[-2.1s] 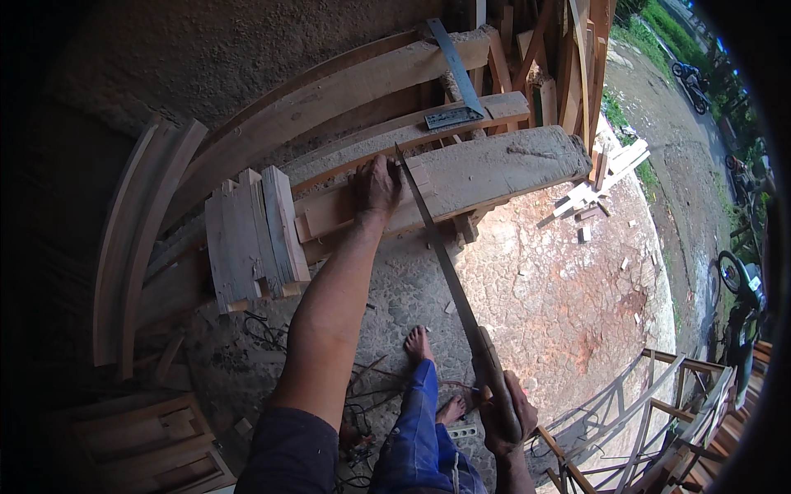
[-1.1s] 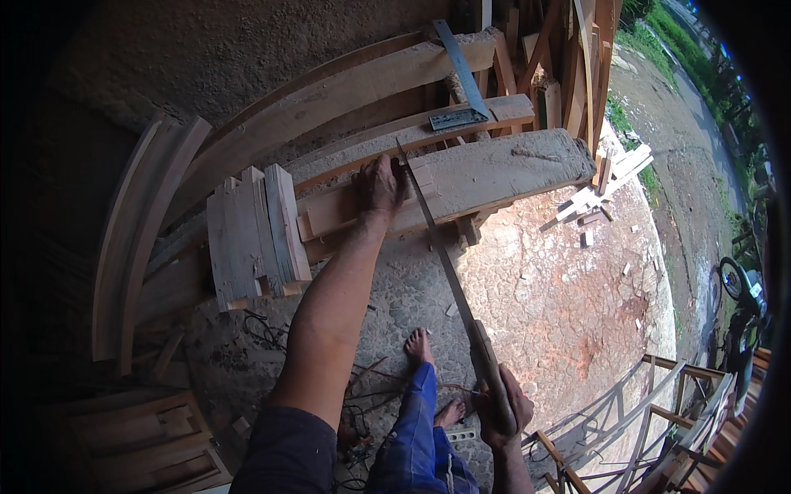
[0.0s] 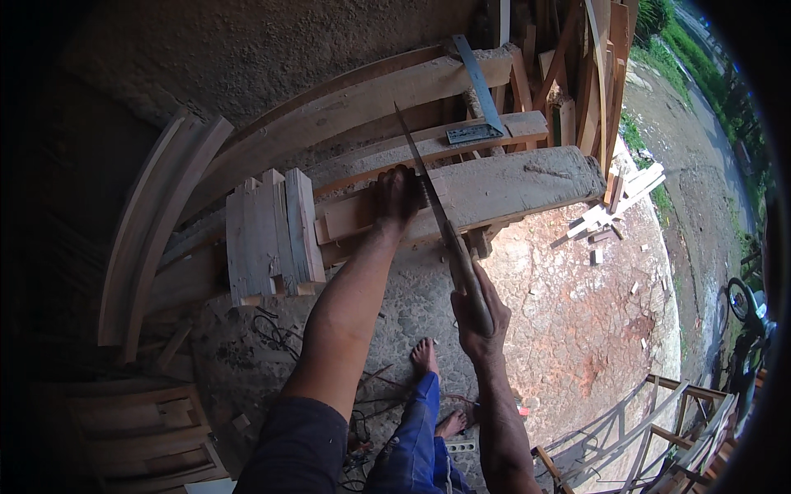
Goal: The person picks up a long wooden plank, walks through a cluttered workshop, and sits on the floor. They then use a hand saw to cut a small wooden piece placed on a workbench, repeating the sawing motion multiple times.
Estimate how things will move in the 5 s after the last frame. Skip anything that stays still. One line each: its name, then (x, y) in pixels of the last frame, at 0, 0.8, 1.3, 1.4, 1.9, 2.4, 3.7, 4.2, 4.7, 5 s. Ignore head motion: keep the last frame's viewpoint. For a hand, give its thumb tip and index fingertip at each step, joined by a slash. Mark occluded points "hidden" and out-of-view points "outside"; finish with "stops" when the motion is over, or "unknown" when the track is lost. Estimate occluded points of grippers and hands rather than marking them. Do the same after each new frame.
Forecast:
hand saw: (446, 235) (462, 232) (458, 238) (452, 227) (451, 234) (451, 232) (463, 286) (464, 280) (465, 279) (471, 307)
right hand: (462, 308)/(484, 277) (466, 304)/(487, 274) (465, 322)/(488, 292) (461, 307)/(485, 276) (464, 317)/(484, 288) (461, 308)/(480, 280) (471, 368)/(491, 346) (473, 364)/(496, 338) (478, 361)/(497, 336) (478, 380)/(501, 355)

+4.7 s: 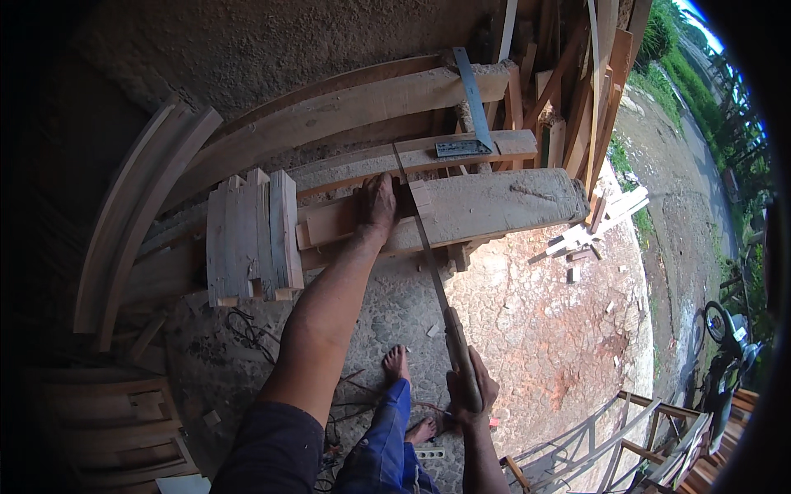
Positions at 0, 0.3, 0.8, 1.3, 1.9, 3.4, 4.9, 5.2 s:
hand saw: (441, 294) (445, 322) (441, 270) (445, 275) (440, 280) (509, 268) (455, 304) (455, 304)
left hand: (388, 190)/(387, 187) (388, 189)/(386, 186) (388, 185)/(385, 184) (393, 186)/(388, 188) (398, 193)/(389, 188) (410, 215)/(413, 182) (412, 192)/(404, 194) (414, 193)/(405, 193)
right hand: (450, 375)/(470, 352) (449, 393)/(473, 370) (448, 343)/(472, 319) (453, 358)/(477, 333) (450, 363)/(470, 336) (511, 386)/(535, 366) (457, 391)/(483, 365) (459, 391)/(484, 364)

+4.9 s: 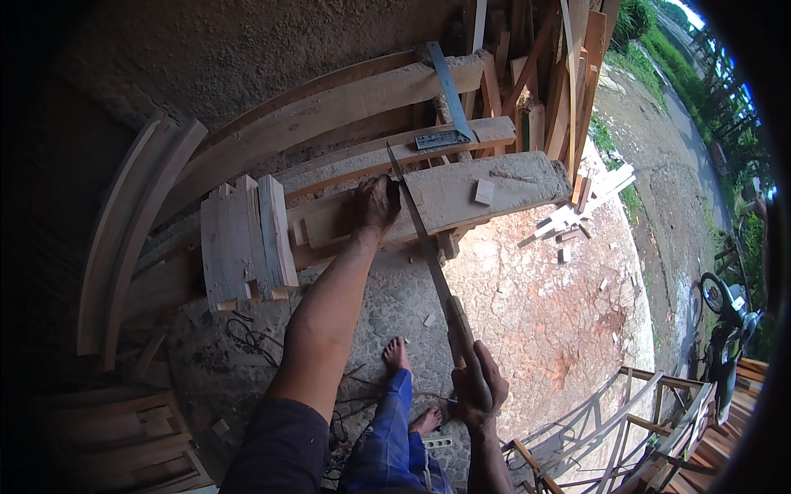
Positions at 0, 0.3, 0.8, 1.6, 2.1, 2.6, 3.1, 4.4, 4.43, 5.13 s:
hand saw: (444, 288) (444, 288) (445, 287) (438, 262) (442, 278) (440, 274) (434, 254) (448, 336) (441, 318) (425, 246)
left hand: (396, 184)/(388, 187) (397, 186)/(389, 186) (397, 184)/(389, 186) (396, 187)/(390, 185) (395, 188)/(389, 185) (396, 184)/(390, 183) (397, 188)/(392, 184) (387, 197)/(382, 190) (388, 198)/(385, 190) (385, 190)/(383, 182)
right hand: (453, 372)/(476, 345) (455, 373)/(477, 344) (457, 372)/(481, 343) (448, 348)/(470, 317) (453, 359)/(476, 331) (449, 358)/(471, 331) (444, 332)/(466, 304) (450, 392)/(471, 371) (447, 379)/(468, 357) (434, 326)/(457, 298)

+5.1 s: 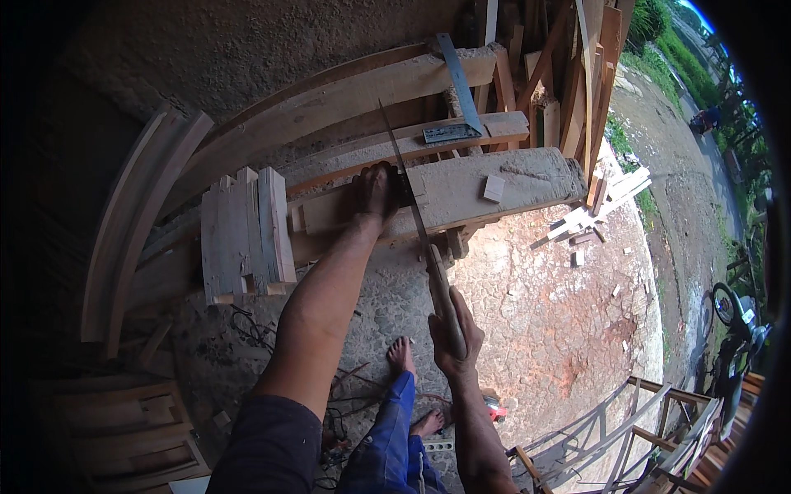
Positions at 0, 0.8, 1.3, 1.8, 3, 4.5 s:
hand saw: (426, 245) (437, 270) (436, 264) (434, 257) (440, 284) (476, 262)
left hand: (388, 185)/(386, 177) (391, 180)/(389, 173) (388, 179)/(387, 176) (388, 179)/(387, 175) (389, 223)/(382, 198) (386, 225)/(382, 188)
right hand: (434, 330)/(459, 302) (438, 348)/(462, 323) (438, 344)/(461, 317) (437, 339)/(462, 311) (441, 381)/(466, 343) (469, 420)/(523, 374)

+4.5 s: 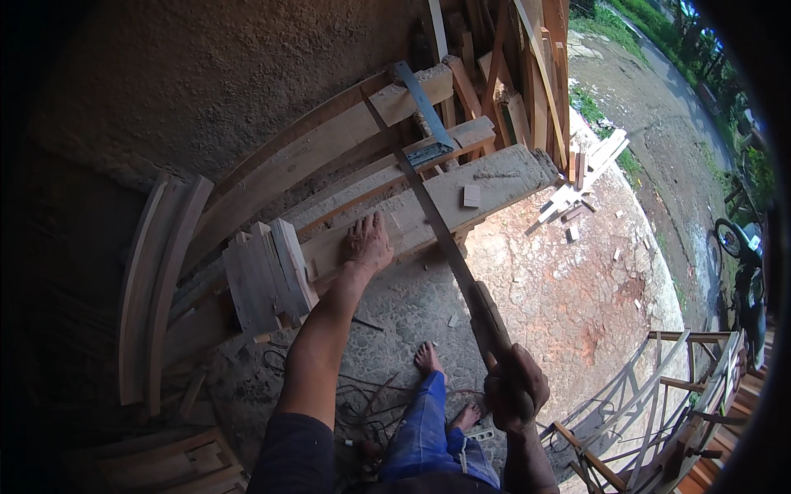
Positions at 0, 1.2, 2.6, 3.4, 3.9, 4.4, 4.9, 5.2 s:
hand saw: (457, 264) (540, 177) (566, 357) (539, 380) (523, 363) (533, 377) (550, 368) (563, 343)
short notched wooden piece: (352, 243) (367, 257) (413, 322) (520, 270) stops
short pencil-marked wooden piece: (294, 267) (294, 267) (294, 267) (294, 267) (294, 259) (316, 253) (483, 220) (417, 219)
left hand: (388, 245)/(377, 215) (413, 263)/(400, 221) (419, 336)/(404, 308) (440, 308)/(429, 285) (329, 295)/(302, 272) (342, 265)/(310, 254) (490, 250)/(470, 209) (418, 246)/(405, 205)
right hand: (480, 386)/(511, 341) (446, 264)/(444, 261) (511, 412)/(515, 407) (509, 419)/(509, 420) (522, 387)/(521, 387) (525, 400)/(525, 397) (534, 399)/(544, 384) (537, 403)/(583, 380)

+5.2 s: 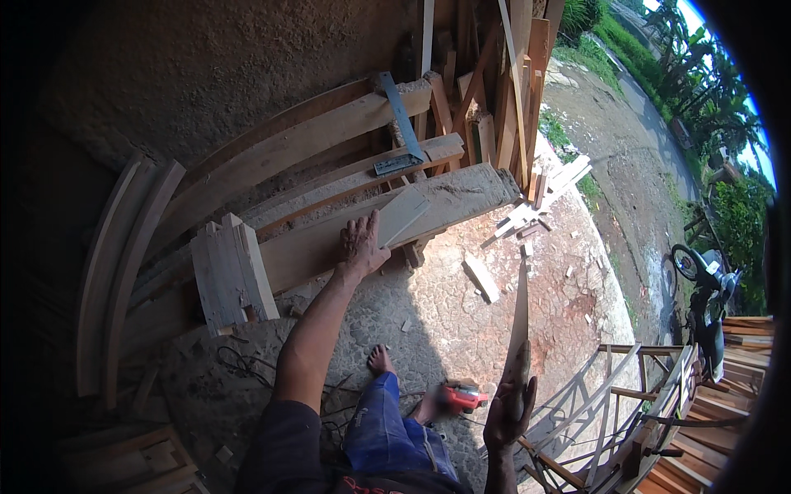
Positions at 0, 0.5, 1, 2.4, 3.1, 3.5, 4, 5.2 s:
hand saw: (518, 346) (429, 278) (410, 291) (414, 302) (396, 266) (394, 260) (390, 253) (409, 313)
short pencil-marked wooden piece: (386, 225) (342, 232) (332, 232) (331, 232) (327, 231) stops
left hand: (384, 250)/(375, 211) (352, 221)/(344, 205) (358, 206)/(351, 207) (356, 203)/(349, 206) (355, 203)/(350, 207) (355, 205)/(350, 207) (355, 202)/(350, 206) (341, 208)/(341, 204)
right hand: (494, 400)/(537, 379) (448, 357)/(468, 332) (433, 363)/(444, 342) (440, 369)/(452, 346) (418, 334)/(432, 306) (419, 326)/(433, 299) (413, 317)/(425, 291) (427, 374)/(441, 352)

